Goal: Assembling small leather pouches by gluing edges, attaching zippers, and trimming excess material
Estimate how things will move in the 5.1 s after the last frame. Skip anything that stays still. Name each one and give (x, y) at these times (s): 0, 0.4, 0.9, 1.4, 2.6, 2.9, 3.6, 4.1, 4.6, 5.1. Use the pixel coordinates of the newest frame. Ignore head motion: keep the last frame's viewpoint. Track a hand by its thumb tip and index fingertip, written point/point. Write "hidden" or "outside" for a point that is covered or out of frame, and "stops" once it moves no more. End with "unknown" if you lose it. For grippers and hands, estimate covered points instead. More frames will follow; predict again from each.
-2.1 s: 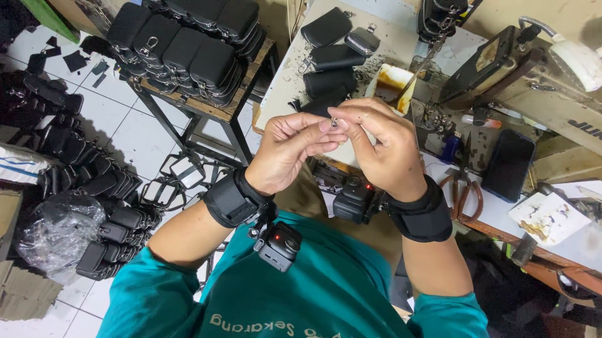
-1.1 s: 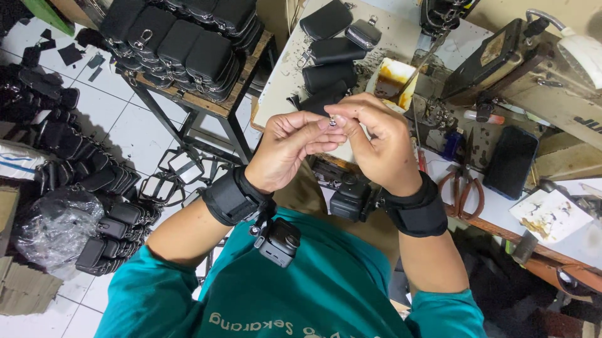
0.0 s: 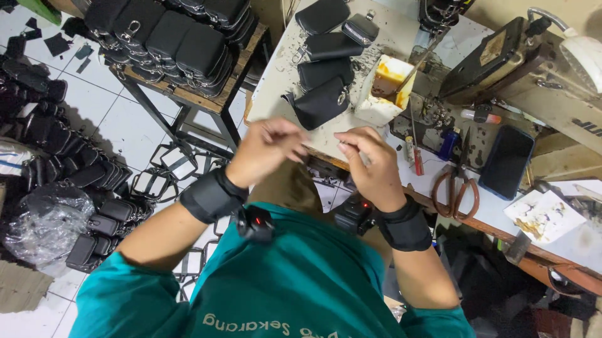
black leather zip pouch: (320, 103) (318, 112) (338, 157) (346, 155) (350, 142) (350, 141) (353, 135) (369, 131) (367, 132) (361, 129)
small metal zipper slider: (339, 140) (341, 134) hidden hidden (359, 116) (359, 122) (358, 117) stops
left hand: (305, 136)/(309, 137) (296, 117)/(294, 110) (331, 132)/(335, 127) (328, 131)/(333, 133) (358, 127)/(359, 122) (358, 128)/(359, 124) (358, 121)/(359, 121) (354, 118)/(357, 119) (353, 115)/(354, 117) (352, 113)/(352, 115)
right hand: (344, 142)/(336, 136) (343, 139)/(340, 131) (338, 131)/(338, 108) (359, 132)/(355, 132) (365, 111)/(362, 102) (361, 113)/(358, 107) (364, 119)/(359, 113) (360, 124)/(358, 114) (361, 124)/(363, 115) (363, 118)/(367, 104)

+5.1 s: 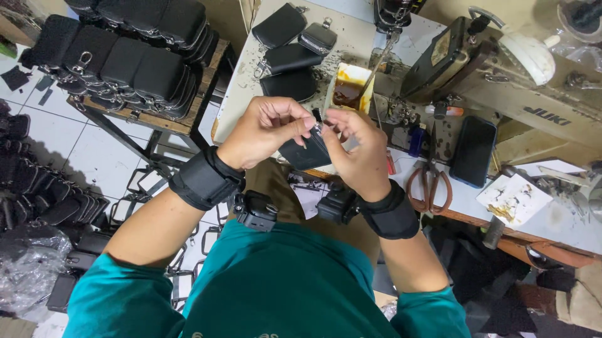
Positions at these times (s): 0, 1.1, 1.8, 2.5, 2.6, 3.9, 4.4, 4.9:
right hand: (326, 126)/(327, 113) (327, 134)/(320, 132) (329, 138)/(320, 127) (322, 137)/(321, 130) (321, 138)/(322, 134) (315, 143)/(319, 142) (312, 137)/(319, 127) (315, 142)/(320, 135)

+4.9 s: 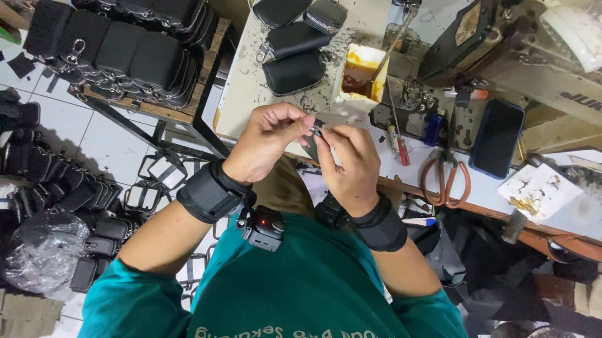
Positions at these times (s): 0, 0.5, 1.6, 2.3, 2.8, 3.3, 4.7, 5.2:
black leather zip pouch: (313, 143) (314, 145) (298, 145) (300, 149) (299, 153) (300, 156) (327, 180) (322, 174)
long red-handled screwdriver: (398, 130) (398, 130) hidden (398, 171) (406, 162) (405, 163) (432, 190) (418, 190)
left hand: (314, 119)/(313, 127) (319, 123)/(316, 128) (306, 111)/(305, 119) (312, 119)/(313, 127) (319, 124)/(299, 137) (321, 128)/(307, 141) (346, 153)/(346, 160) (345, 148)/(345, 153)
right hand: (317, 135)/(322, 128) (320, 139)/(326, 126) (411, 154)/(412, 143) (438, 185)/(424, 177) (466, 180)/(439, 169) (458, 176)/(435, 167) (341, 168)/(358, 174) (337, 172)/(351, 178)

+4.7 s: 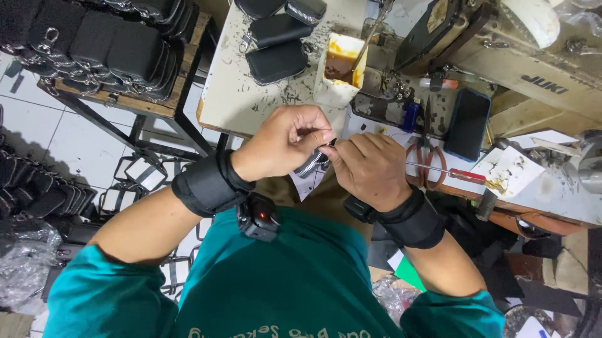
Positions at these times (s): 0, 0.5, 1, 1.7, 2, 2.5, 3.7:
black leather zip pouch: (312, 161) (308, 156) (321, 165) (311, 151) (314, 147) (324, 149) (318, 140)
small metal zipper slider: hidden hidden hidden hidden (322, 141) (340, 128) (340, 108)
long red-handled screwdriver: (414, 164) (401, 166) (401, 172) (402, 182) (402, 182) hidden hidden
left hand: (330, 134)/(331, 140) (329, 128)/(329, 133) (332, 195)/(332, 161) (329, 124)/(317, 124) (325, 130)/(324, 125) (332, 132)/(329, 122) (332, 122)/(332, 122)
right hand: (326, 149)/(342, 155) (322, 154)/(336, 160) (347, 129)/(351, 141) (319, 145)/(324, 159) (326, 141)/(327, 158) (355, 119)/(340, 134) (349, 111)/(345, 121)

